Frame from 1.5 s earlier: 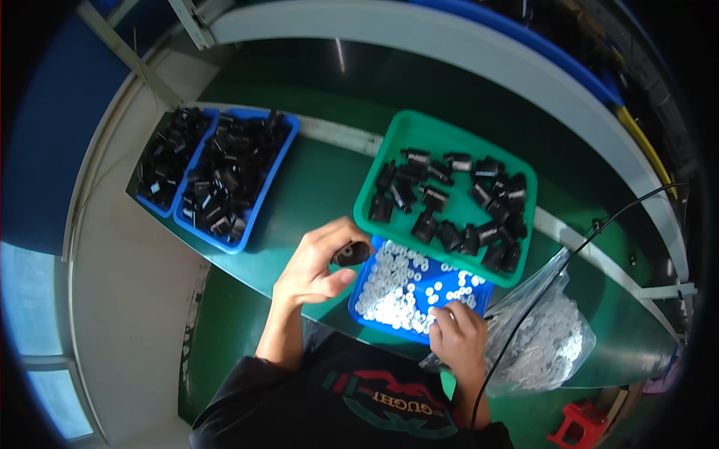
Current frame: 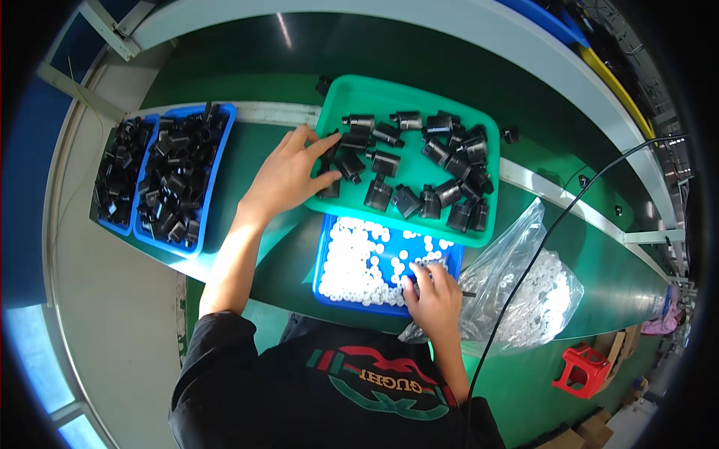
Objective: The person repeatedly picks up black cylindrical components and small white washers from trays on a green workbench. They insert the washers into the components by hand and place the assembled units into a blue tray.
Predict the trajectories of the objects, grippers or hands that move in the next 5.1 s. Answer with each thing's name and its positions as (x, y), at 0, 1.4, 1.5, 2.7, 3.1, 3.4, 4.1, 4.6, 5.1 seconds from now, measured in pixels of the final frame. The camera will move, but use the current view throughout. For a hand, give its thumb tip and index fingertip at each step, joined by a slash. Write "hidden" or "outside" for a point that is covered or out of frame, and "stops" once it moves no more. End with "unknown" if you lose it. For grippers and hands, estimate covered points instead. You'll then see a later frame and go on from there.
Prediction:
black pressing rod: (465, 294) (437, 295) (436, 295) (415, 269) (402, 268) (397, 269) (413, 261) (408, 258) (409, 281)
black plastic component: (330, 153) (394, 246) (396, 246) (384, 267) (384, 271) (385, 269) (386, 262) (394, 256) (368, 263)
left hand: (331, 171)/(332, 140) (390, 269)/(380, 234) (391, 268)/(381, 234) (387, 290)/(394, 264) (394, 297)/(398, 268) (400, 297)/(397, 268) (394, 289)/(401, 259) (409, 286)/(407, 251) (374, 286)/(380, 263)
right hand: (412, 280)/(415, 268) (402, 270)/(418, 249) (399, 268)/(416, 245) (438, 316)/(459, 325) (412, 297)/(429, 308) (408, 299)/(429, 309) (428, 315)/(449, 323) (423, 291)/(440, 301) (432, 319)/(448, 330)

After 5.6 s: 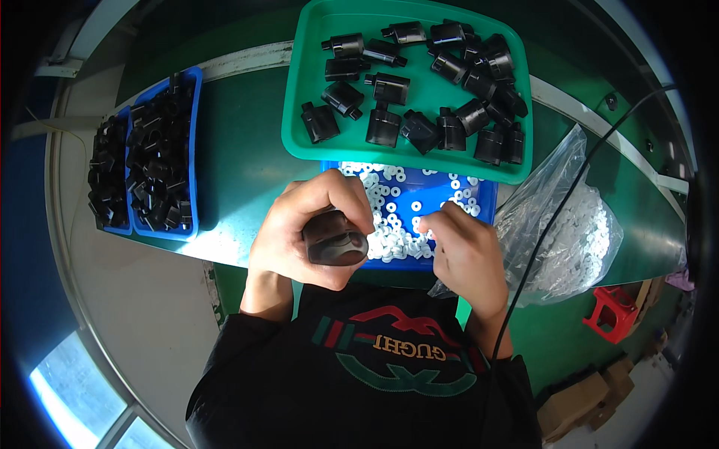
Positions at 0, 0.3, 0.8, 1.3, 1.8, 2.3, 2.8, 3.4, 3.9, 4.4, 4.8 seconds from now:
black pressing rod: (475, 242) (489, 239) (483, 240) (480, 242) (479, 239) (478, 244) (467, 235) (469, 235) (475, 233) (466, 245) (457, 254)
black plastic component: (334, 238) (321, 256) (339, 177) (242, 39) (286, 11) (306, 3) hidden hidden hidden hidden hidden
black plastic component: (511, 101) (511, 101) (511, 101) (511, 101) (511, 101) (511, 101) (469, 109) (395, 130) (371, 199) (395, 219) (404, 218)
small white washer: hidden hidden hidden hidden hidden hidden hidden hidden (432, 205) (407, 221) (409, 213)
left hand: (358, 262)/(356, 228) (368, 294)/(349, 250) (363, 195)/(360, 155) (253, 45)/(234, 23) (285, 24)/(287, 6) (400, 84)/(414, 56) (490, 123)/(526, 103) (381, 124)/(381, 88) (364, 227)/(365, 174) (391, 242)/(396, 201) (398, 241)/(393, 196)
right hand: (440, 238)/(431, 231) (420, 227)/(422, 214) (409, 224)/(416, 217) (412, 227)/(414, 217) (412, 228)/(412, 219) (416, 221)/(416, 212) (405, 226)/(403, 218) (402, 224)/(406, 212) (435, 209)/(436, 192) (414, 235)/(413, 216) (405, 246)/(431, 198)

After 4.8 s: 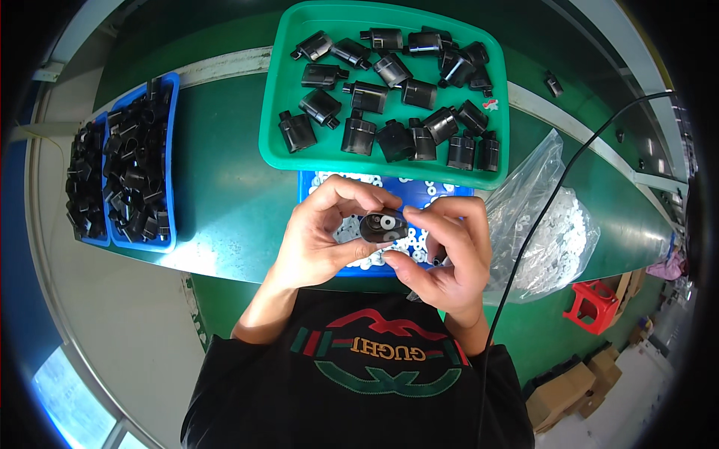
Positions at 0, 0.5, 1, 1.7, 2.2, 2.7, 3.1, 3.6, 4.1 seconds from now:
black pressing rod: (437, 262) (439, 265) (435, 277) (411, 260) (404, 261) (435, 275) (450, 250) (457, 237) (458, 236)
black plastic component: (383, 227) (401, 226) (389, 243) (378, 251) (383, 254) (374, 234) (328, 199) (243, 16) (269, 13)
left hand: (377, 250)/(371, 206) (363, 238)/(353, 190) (383, 271)/(386, 198) (400, 263)/(387, 223) (408, 274)/(391, 229) (390, 245)/(379, 205) (341, 232)/(326, 169) (260, 14)/(238, 6) (277, 23)/(265, 5)
right hand: (385, 255)/(410, 208) (387, 250)/(412, 197) (384, 266)/(392, 206) (443, 347)/(479, 343) (418, 321)/(462, 333) (500, 370)/(519, 362) (425, 235)/(420, 234) (397, 234)/(393, 217) (385, 226)/(391, 208)

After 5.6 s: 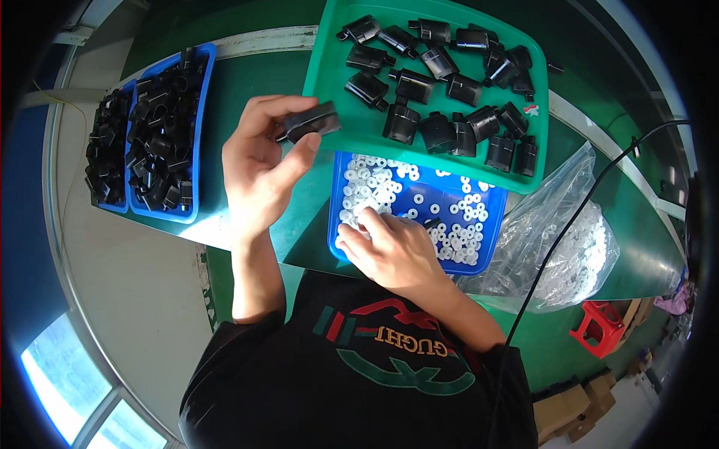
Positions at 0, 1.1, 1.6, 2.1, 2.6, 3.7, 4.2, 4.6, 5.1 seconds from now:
black pressing rod: (431, 223) (456, 246) (480, 266) (475, 270) (478, 270) (460, 258) (466, 266) (508, 285) (536, 272)
black plastic component: (310, 122) (369, 176) (396, 214) (407, 227) (426, 228) (425, 254) (431, 258) (431, 244) (397, 236)
small white washer: hidden (412, 218) (420, 229) (410, 226) (427, 224) hidden hidden hidden hidden
left hand: (320, 140)/(308, 98) (360, 200)/(377, 154) (381, 237)/(414, 184) (393, 251)/(420, 192) (363, 228)/(366, 201) (431, 273)/(444, 248) (434, 280)/(447, 254) (450, 263)/(451, 240) (391, 250)/(406, 231)
right hand: (357, 246)/(355, 233) (419, 226)/(415, 208) (413, 247)/(425, 212) (409, 258)/(431, 216) (423, 249)/(442, 216) (482, 334)/(498, 327) (487, 334)/(502, 335) (469, 286)/(484, 303) (581, 354)/(566, 366)

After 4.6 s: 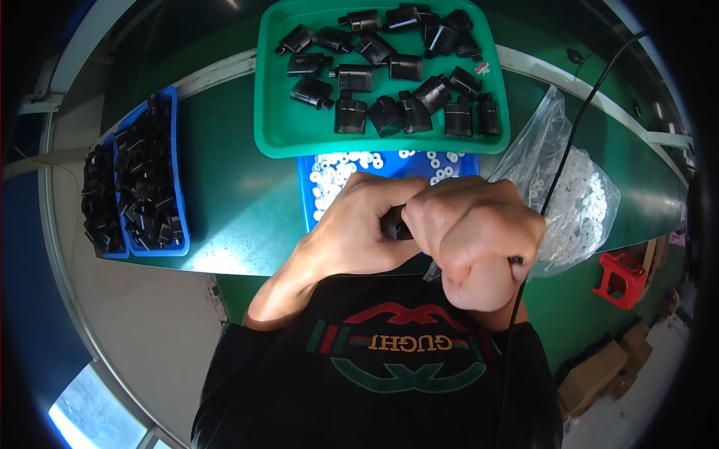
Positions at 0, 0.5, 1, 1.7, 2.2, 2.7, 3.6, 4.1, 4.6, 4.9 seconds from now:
black pressing rod: (472, 245) (500, 224) (485, 219) (476, 217) (470, 215) (471, 214) (471, 214) (479, 211) (443, 226) (410, 238)
black plastic component: (395, 223) (356, 222) (327, 224) (242, 104) (239, 33) (253, 14) hidden hidden hidden hidden
black plastic component: (363, 21) (363, 21) (363, 21) (363, 21) (363, 21) (363, 21) (400, 64) (351, 190) (360, 209) (361, 216)
left hand: (426, 240)/(420, 216) (360, 239)/(370, 216) (336, 239)/(341, 210) (231, 114)/(260, 93) (251, 39)/(234, 27) (362, 32)/outside (403, 80)/(412, 46) (371, 216)/(335, 162) (387, 226)/(356, 184) (394, 234)/(356, 189)
right hand: (423, 254)/(450, 271) (578, 308)/(567, 326) (412, 201)/(408, 188) (399, 204)/(406, 201) (399, 206)/(404, 200) (402, 204)/(401, 192) (403, 198)/(404, 190) (414, 217)/(412, 214) (350, 245)/(355, 209) (352, 243)/(363, 192)

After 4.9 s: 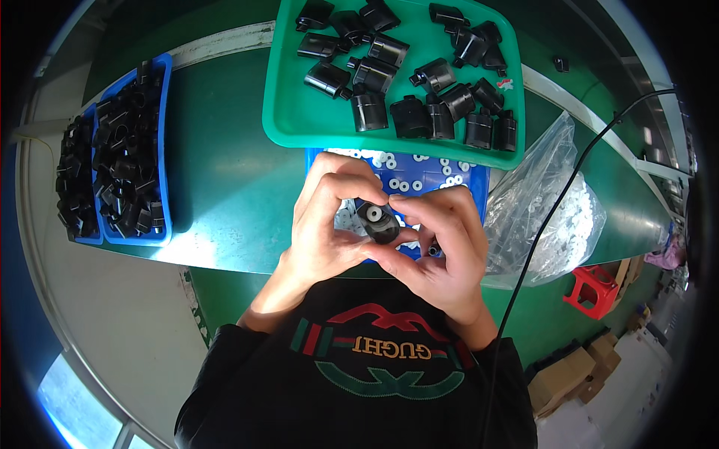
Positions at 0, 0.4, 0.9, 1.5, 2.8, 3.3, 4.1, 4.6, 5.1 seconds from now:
black pressing rod: (435, 250) (467, 277) (446, 268) (459, 264) (421, 243) (520, 224) (479, 229) stops
black plastic component: (379, 221) (404, 240) (384, 230) (372, 234) (389, 233) (353, 210) (246, 9) (262, 1) hidden
small white washer: (374, 213) (406, 240) (386, 227) hidden hidden hidden hidden hidden hidden
left hand: (411, 242)/(381, 193) (378, 236)/(359, 156) (372, 249)/(377, 175) (384, 252)/(398, 224) (419, 253)/(418, 227) (370, 232)/(390, 204) (267, 7)/outside (257, 11)/outside (310, 27)/outside
right hand: (367, 250)/(395, 199) (395, 261)/(425, 220) (381, 252)/(399, 212) (571, 331)/(554, 337) (485, 301)/(468, 295) (526, 284)/(518, 295) (407, 197)/(411, 174) (403, 199)/(404, 184) (403, 201)/(409, 192)

